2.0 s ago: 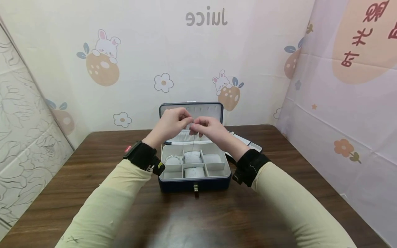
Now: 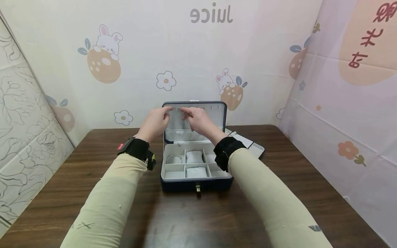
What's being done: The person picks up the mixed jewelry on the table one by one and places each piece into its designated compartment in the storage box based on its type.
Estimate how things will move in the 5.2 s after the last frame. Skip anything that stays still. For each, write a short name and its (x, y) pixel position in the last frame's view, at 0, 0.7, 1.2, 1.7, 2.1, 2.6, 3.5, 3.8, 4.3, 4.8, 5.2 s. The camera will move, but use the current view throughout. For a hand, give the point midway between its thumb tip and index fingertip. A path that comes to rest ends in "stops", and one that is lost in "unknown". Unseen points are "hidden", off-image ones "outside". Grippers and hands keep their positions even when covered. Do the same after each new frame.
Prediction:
thin chain necklace: (176, 126) (176, 126) (176, 126) (177, 127) (177, 127) (178, 127) (180, 127) (181, 128) (182, 129) (185, 130) (185, 128)
left hand: (176, 111) (177, 112) (177, 115) (178, 121) (178, 122) (182, 128) (186, 129) (186, 129) (185, 130) (184, 130) (183, 132)
right hand: (188, 112) (188, 111) (188, 116) (189, 121) (188, 126) (185, 133) (184, 136) (185, 139) (188, 138) (192, 135) (193, 131)

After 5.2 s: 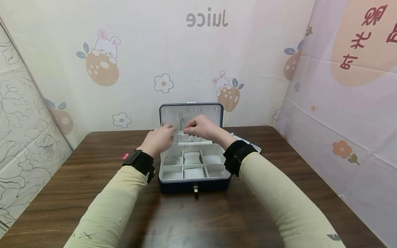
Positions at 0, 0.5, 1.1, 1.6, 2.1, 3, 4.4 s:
thin chain necklace: (182, 130) (181, 127) (179, 123) (178, 122) (178, 122) (174, 121) (174, 121)
left hand: (180, 134) (181, 137) (181, 141) (180, 143) (180, 144) (180, 142) (166, 154)
right hand: (190, 132) (189, 129) (187, 124) (185, 122) (185, 122) (199, 124) (261, 148)

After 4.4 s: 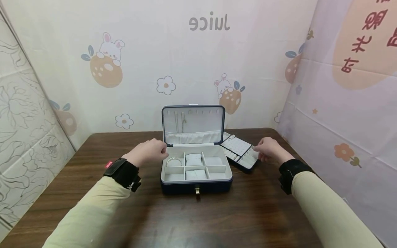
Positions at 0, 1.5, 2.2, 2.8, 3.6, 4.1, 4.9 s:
jewelry organizer tray: (239, 151) (245, 151) (257, 153) (262, 155) (261, 158) (248, 158) (227, 159)
left hand: (168, 156) (166, 169) (167, 169) (167, 167) (186, 159) (194, 158) (196, 164)
right hand: (262, 151) (272, 162) (292, 166) (298, 165) (294, 164) (280, 162) (261, 160)

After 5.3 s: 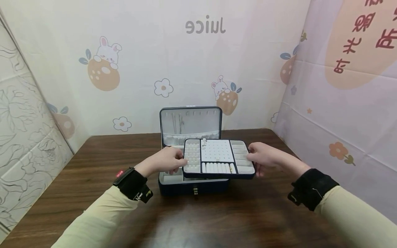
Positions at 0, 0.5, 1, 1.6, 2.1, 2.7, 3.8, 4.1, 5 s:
jewelry organizer tray: (218, 157) (208, 156) (200, 157) (194, 158) (193, 161) (193, 165) stops
left hand: (189, 165) (179, 166) (171, 167) (165, 169) (164, 173) (165, 174) (161, 119) (162, 116) (158, 118)
right hand: (253, 158) (243, 155) (236, 155) (231, 157) (229, 158) (230, 161) (233, 170) stops

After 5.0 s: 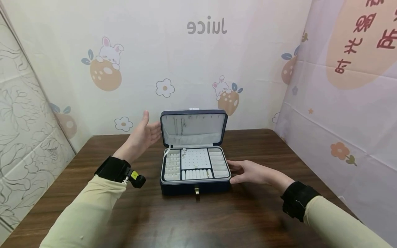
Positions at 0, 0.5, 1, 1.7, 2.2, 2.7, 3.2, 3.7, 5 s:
navy jewelry box lid: (194, 128) (194, 130) (195, 133) (196, 139) (196, 144) (196, 149) (196, 153) (196, 155) (195, 160)
left hand: (160, 118) (158, 120) (161, 125) (157, 135) unknown

